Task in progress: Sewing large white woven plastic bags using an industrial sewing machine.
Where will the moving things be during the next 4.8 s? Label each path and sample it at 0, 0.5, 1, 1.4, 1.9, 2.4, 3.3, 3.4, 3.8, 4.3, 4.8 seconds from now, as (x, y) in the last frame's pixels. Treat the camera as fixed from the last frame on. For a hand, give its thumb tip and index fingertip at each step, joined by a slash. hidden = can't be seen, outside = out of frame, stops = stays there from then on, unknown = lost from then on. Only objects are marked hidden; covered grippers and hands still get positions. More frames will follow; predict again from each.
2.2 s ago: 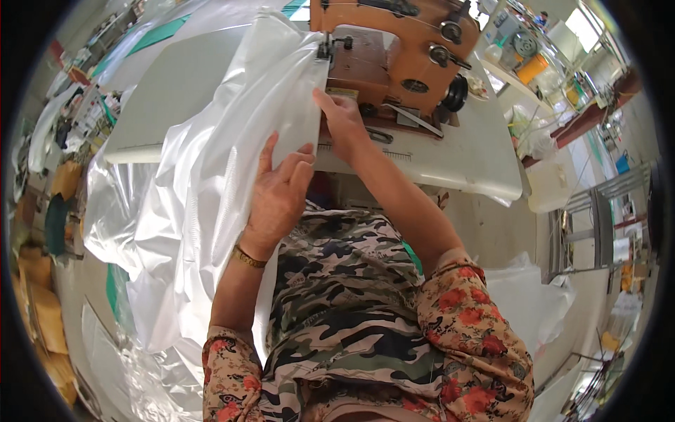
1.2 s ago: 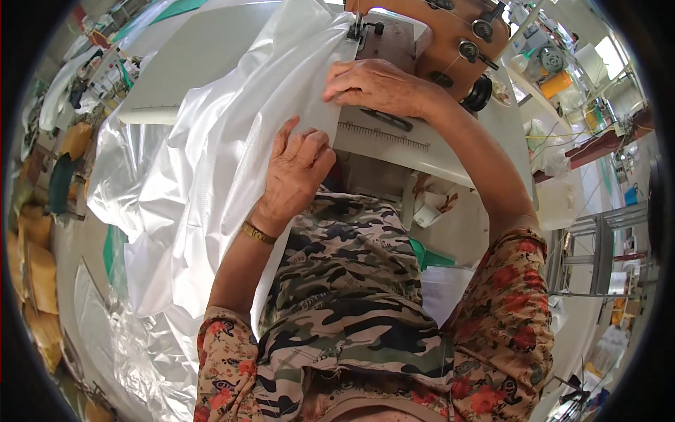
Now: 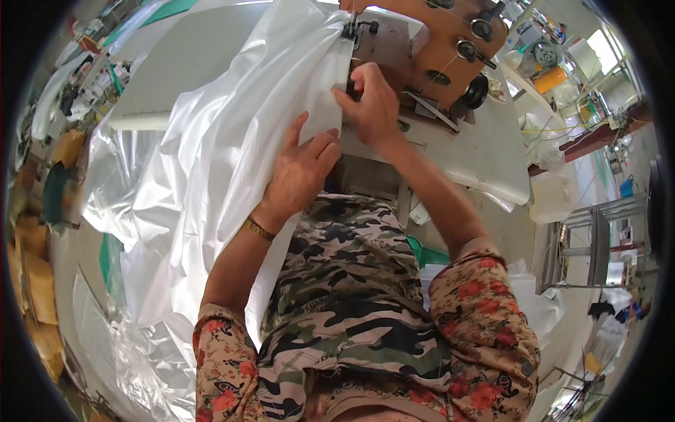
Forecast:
large white woven plastic bag: (234, 160) (240, 136) (224, 134) (223, 145) (225, 140) (224, 135) (205, 166) (205, 169) (199, 182) (196, 182) (192, 174)
black thread snips: (402, 126) (402, 126) hidden hidden hidden hidden (379, 120) (377, 120) (380, 120) (373, 118) (370, 115)
left hand: (325, 157)/(331, 154) (319, 140)/(324, 139) (327, 73)/(340, 66) (326, 82)/(339, 71) (316, 107)/(326, 89) (319, 85)/(329, 67) (305, 64)/(312, 55) (306, 63)/(312, 53) (315, 50)/(321, 45) (293, 46)/(299, 43) (269, 66)/(274, 58)
right hand: (335, 91)/(353, 81) (329, 82)/(336, 100) (350, 61)/(351, 58) (349, 78)/(342, 59) (345, 78)/(343, 61) (341, 78)/(344, 50) (381, 133)/(386, 118) (381, 133)/(386, 118) (382, 131)/(388, 117) (382, 130)/(385, 121) (387, 135)/(386, 129)

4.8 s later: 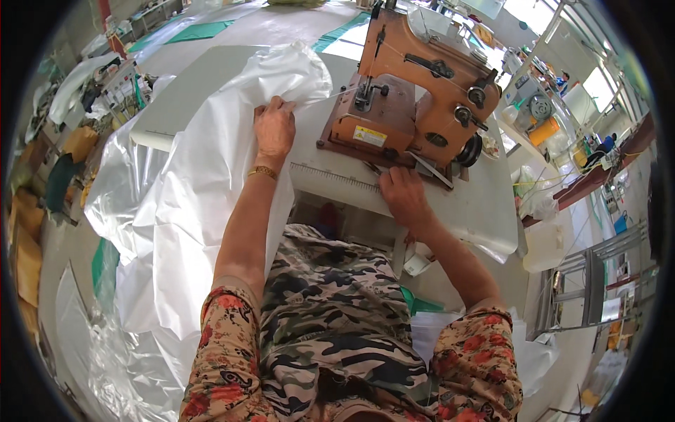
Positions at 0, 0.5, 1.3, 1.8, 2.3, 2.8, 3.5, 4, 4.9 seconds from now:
large white woven plastic bag: (206, 200) (203, 201) (195, 210) (236, 225) (232, 235) (270, 216) (257, 223) (268, 257) (221, 277)
black thread snips: (376, 170) (377, 168) (379, 165) (387, 170) (394, 176) (402, 181) stops
left hand: (290, 113)/(295, 106) (291, 117)/(295, 111) (290, 130)/(294, 121) (303, 277)/(306, 268) (206, 263)/(205, 248) (192, 197)/(188, 192) (164, 233)/(153, 207) (270, 168)/(271, 160) (297, 253)/(297, 241)
right hand: (389, 189)/(388, 184) (374, 118)/(376, 117) (380, 174)/(386, 161) (418, 168)/(418, 157) (310, 199)/(305, 167) (314, 279)/(308, 261) (348, 233)/(347, 222) (333, 311)/(319, 300) (366, 245)/(362, 231)

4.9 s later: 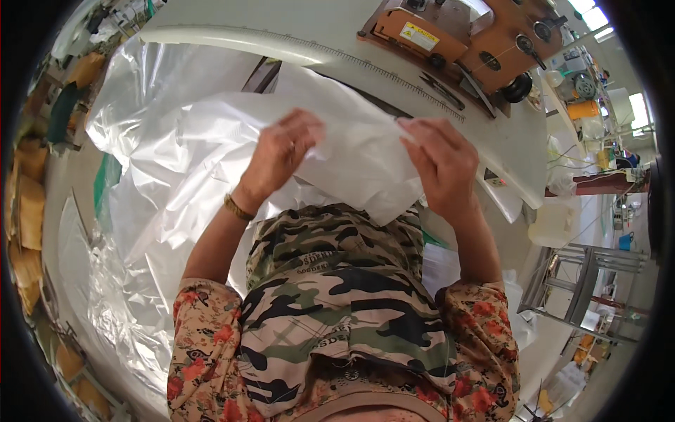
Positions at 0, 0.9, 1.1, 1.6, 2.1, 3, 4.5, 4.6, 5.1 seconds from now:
large white woven plastic bag: (227, 164) (224, 175) (254, 149) (276, 92) (310, 97) (323, 88) (338, 84) (338, 86) (329, 89)
left hand: (321, 145)/(323, 130) (289, 129)/(299, 117) (239, 136)/(238, 124) outside outside outside outside outside outside
right hand: (409, 141)/(407, 124) (381, 188)/(375, 178) (353, 173)/(342, 154) (290, 57)/(249, 49) (391, 74)/(396, 54) (423, 48)/(418, 16) (404, 36)/(408, 30) (403, 35)/(407, 26) (391, 29)/(398, 20)

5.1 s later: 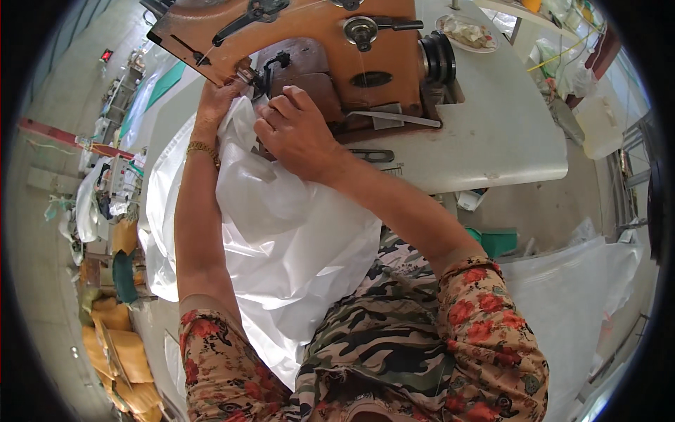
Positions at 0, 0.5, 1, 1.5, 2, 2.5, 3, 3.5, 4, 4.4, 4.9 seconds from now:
large white woven plastic bag: (274, 222) (225, 223) (215, 256) (215, 260) (205, 254) (200, 224) (199, 225) (201, 223) stops
left hand: (247, 77)/(247, 72) (324, 233)/(320, 201) (214, 216)/(216, 207) (280, 168)/(270, 132) (265, 141)/(263, 116) (259, 143)/(256, 114) (251, 138)/(256, 108) (255, 137)/(253, 114) (257, 133)/(255, 114) (257, 130)/(255, 110) (254, 120)/(254, 101)
right hand: (272, 136)/(268, 124) (271, 135)/(269, 125) (270, 129)/(268, 121) (275, 133)/(272, 123) (287, 130)/(277, 117) (287, 132)/(275, 119) (285, 137)/(272, 113) stops

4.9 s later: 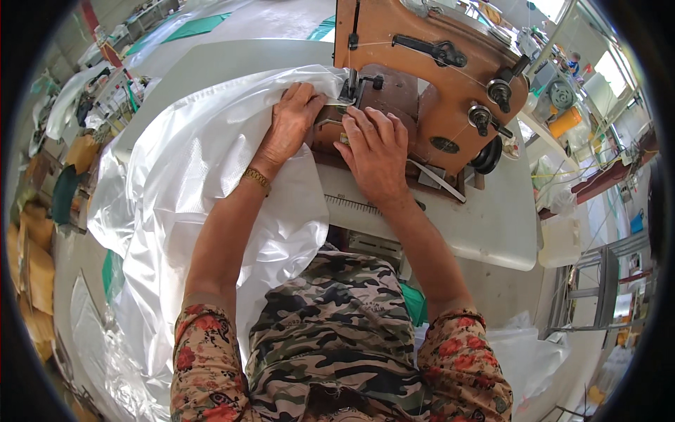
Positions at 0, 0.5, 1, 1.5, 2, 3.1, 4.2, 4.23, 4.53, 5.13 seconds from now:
large white woven plastic bag: (206, 185) (205, 185) (202, 185) (200, 186) (212, 225) (232, 225) (239, 227) (235, 230) (225, 233) (255, 259)
left hand: (311, 113)/(324, 97) (317, 108)/(325, 95) (316, 109)/(327, 93) (292, 147)/(315, 117) (230, 143)/(218, 121) (245, 151)/(240, 162) (246, 152)/(246, 162) (245, 153)/(246, 163) (233, 154)/(236, 168) (269, 224)/(255, 198)
right hand: (340, 146)/(346, 120) (338, 148)/(346, 120) (338, 148)/(345, 121) (340, 145)/(347, 118) (316, 170)/(321, 144) outside outside outside (312, 128)/(332, 118) (334, 165)/(322, 175)

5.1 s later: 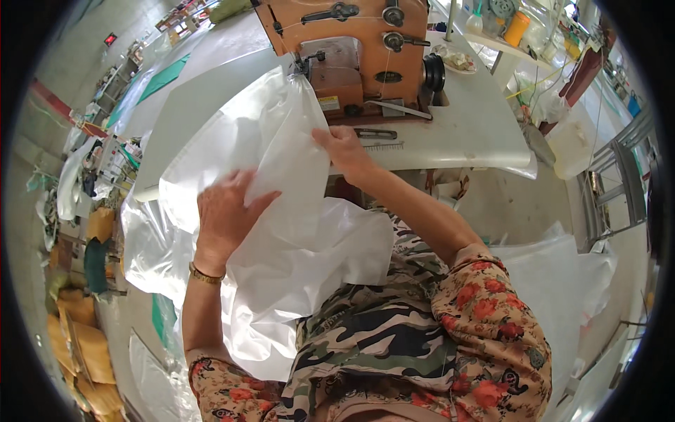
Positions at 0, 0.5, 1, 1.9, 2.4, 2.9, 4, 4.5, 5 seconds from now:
large white woven plastic bag: (269, 227) (270, 220) (272, 217) (232, 222) (234, 225) (234, 215) (240, 209) (237, 208) (228, 219)
black thread snips: (376, 134) (376, 134) (376, 134) (376, 134) (376, 134) (376, 134) (376, 134) (376, 134) (357, 137)
left hand: (269, 189)/(252, 174) (276, 117)/(276, 101) (273, 109)/(271, 99) (317, 149)/(320, 142) (320, 160)/(324, 151) (318, 162)/(320, 157) (306, 144)/(304, 142) (296, 139)/(297, 137) (284, 136)/(286, 129)
right hand: (309, 133)/(305, 145) (315, 135)/(313, 154) (320, 138)/(311, 152) (303, 48)/(302, 38) outside (305, 115)/(320, 120) (295, 117)/(303, 127) (295, 118)/(297, 131) (373, 148)/(374, 135)

